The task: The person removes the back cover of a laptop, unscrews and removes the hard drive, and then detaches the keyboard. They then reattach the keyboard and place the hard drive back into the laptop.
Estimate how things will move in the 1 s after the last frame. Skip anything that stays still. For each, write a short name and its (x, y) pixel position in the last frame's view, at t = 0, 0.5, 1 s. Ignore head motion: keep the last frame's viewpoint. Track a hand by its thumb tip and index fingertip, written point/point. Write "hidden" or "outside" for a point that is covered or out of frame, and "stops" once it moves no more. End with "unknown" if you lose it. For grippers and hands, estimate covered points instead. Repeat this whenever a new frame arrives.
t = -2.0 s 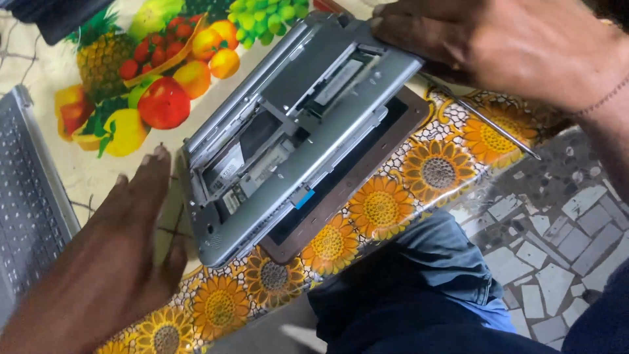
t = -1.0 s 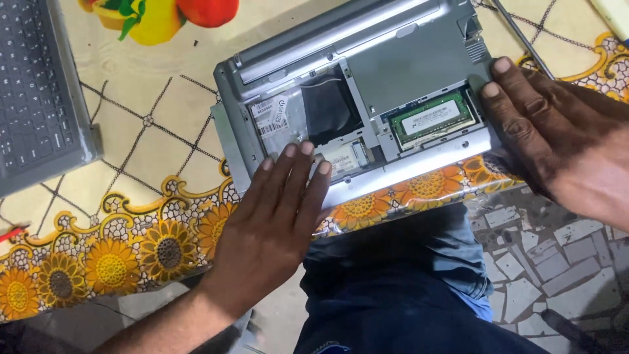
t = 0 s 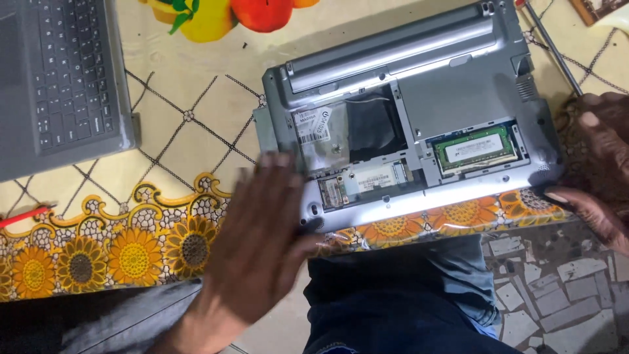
left hand: (321, 245)/(295, 179) (350, 264)/(318, 164) (407, 174)/(369, 56)
right hand: (556, 187)/(581, 115) (535, 186)/(542, 108) (524, 180)/(529, 106)

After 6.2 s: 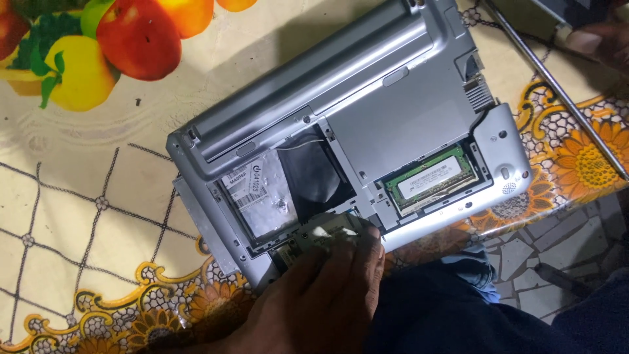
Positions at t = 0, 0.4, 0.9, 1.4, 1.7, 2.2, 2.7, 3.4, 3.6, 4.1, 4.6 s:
silver netbook laptop: (346, 143) (356, 151) (372, 178) (347, 233) (313, 260) (313, 260) (313, 260) (313, 260) (313, 260) (315, 238) (336, 212)
small grey vented memory cover: hidden (540, 39) (480, 132) (429, 208) (368, 265) (394, 314) (405, 315) (433, 212) (430, 210) stops
left hand: (388, 266)/(385, 242) (398, 275)/(388, 263) (394, 312)/(381, 277) (374, 305)/(375, 296) (340, 236)/(343, 234) (346, 271)/(356, 288) (362, 248)/(374, 253) (328, 215)/(327, 207) (336, 232)/(349, 227) (374, 284)/(383, 255) (373, 280)/(387, 245)

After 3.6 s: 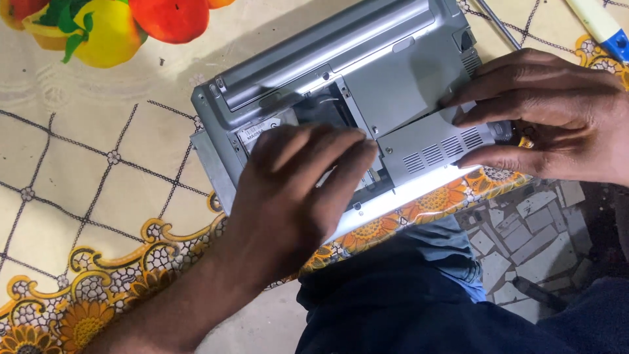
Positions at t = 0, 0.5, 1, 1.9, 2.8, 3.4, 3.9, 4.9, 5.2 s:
silver netbook laptop: (352, 118) (353, 115) (356, 112) (359, 111) (356, 111) (361, 112) (367, 115) (358, 116) (349, 122)
left hand: (353, 158)/(368, 146) (386, 209)/(394, 182) (384, 209)/(396, 180) (400, 208)/(400, 174) (388, 198)/(403, 172) (392, 204)/(407, 171) (388, 208)/(406, 175) (356, 156)/(384, 116) (386, 165)/(399, 128)
right hand: (471, 176)/(460, 123) (474, 167)/(458, 118) (482, 149)/(465, 126) (469, 161)/(436, 128) (488, 174)/(483, 136) (486, 169)/(466, 130) (558, 132)/(592, 80) unknown

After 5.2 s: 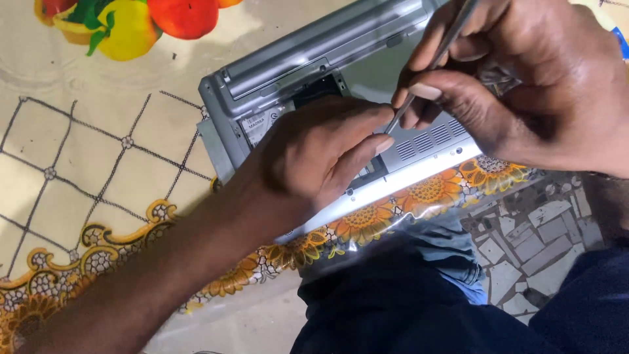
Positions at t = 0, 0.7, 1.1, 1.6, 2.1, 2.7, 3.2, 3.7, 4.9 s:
silver netbook laptop: (349, 110) (356, 113) (353, 112) (355, 113) (356, 116) (358, 115) (357, 121) (358, 111) (362, 109)
long screwdriver with red handle: hidden (455, 34) (454, 34) (470, 38) (492, 35) (500, 36) (495, 37) hidden outside
left hand: (382, 150)/(396, 116) (395, 142)/(403, 116) (396, 138)/(402, 116) (403, 135)/(403, 119) (408, 131)/(403, 125) (406, 136)/(402, 127) (400, 138)/(400, 135) (404, 160)/(413, 118) (403, 178)/(407, 102)

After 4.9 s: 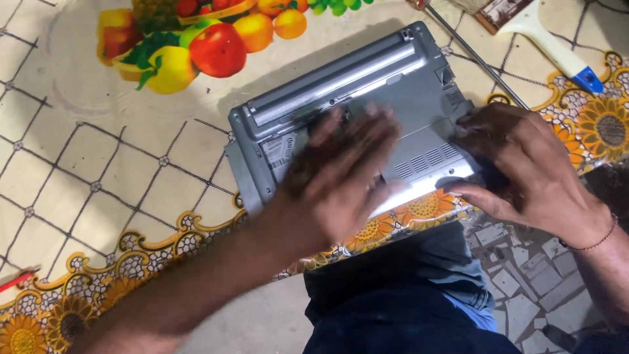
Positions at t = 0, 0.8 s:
left hand: (392, 190)/(393, 126) (235, 114)/(215, 142)
right hand: (456, 196)/(463, 137) (455, 189)/(456, 109)

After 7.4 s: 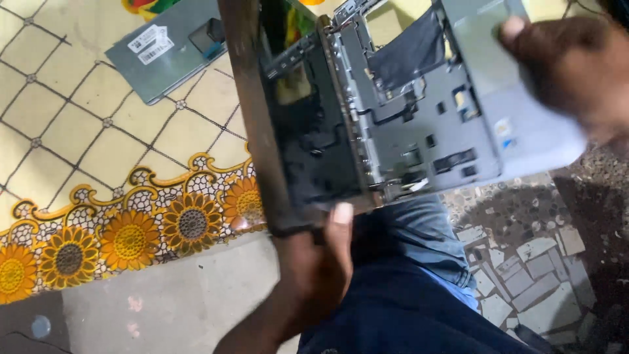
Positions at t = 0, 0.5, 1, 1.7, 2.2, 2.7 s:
silver netbook laptop: (393, 108) (337, 135) (330, 147) (333, 148) (332, 149) (331, 144)
left hand: (349, 210)/(318, 170) (209, 128)/(225, 104) (189, 96)/(193, 61) (219, 126)/(216, 125) (244, 130)/(245, 130) (232, 149)/(211, 141)
right hand: (501, 31)/(516, 105) (424, 207)/(418, 201) (360, 253)/(348, 234) (457, 176)/(430, 216) (430, 115)/(425, 100) (431, 126)/(428, 99)

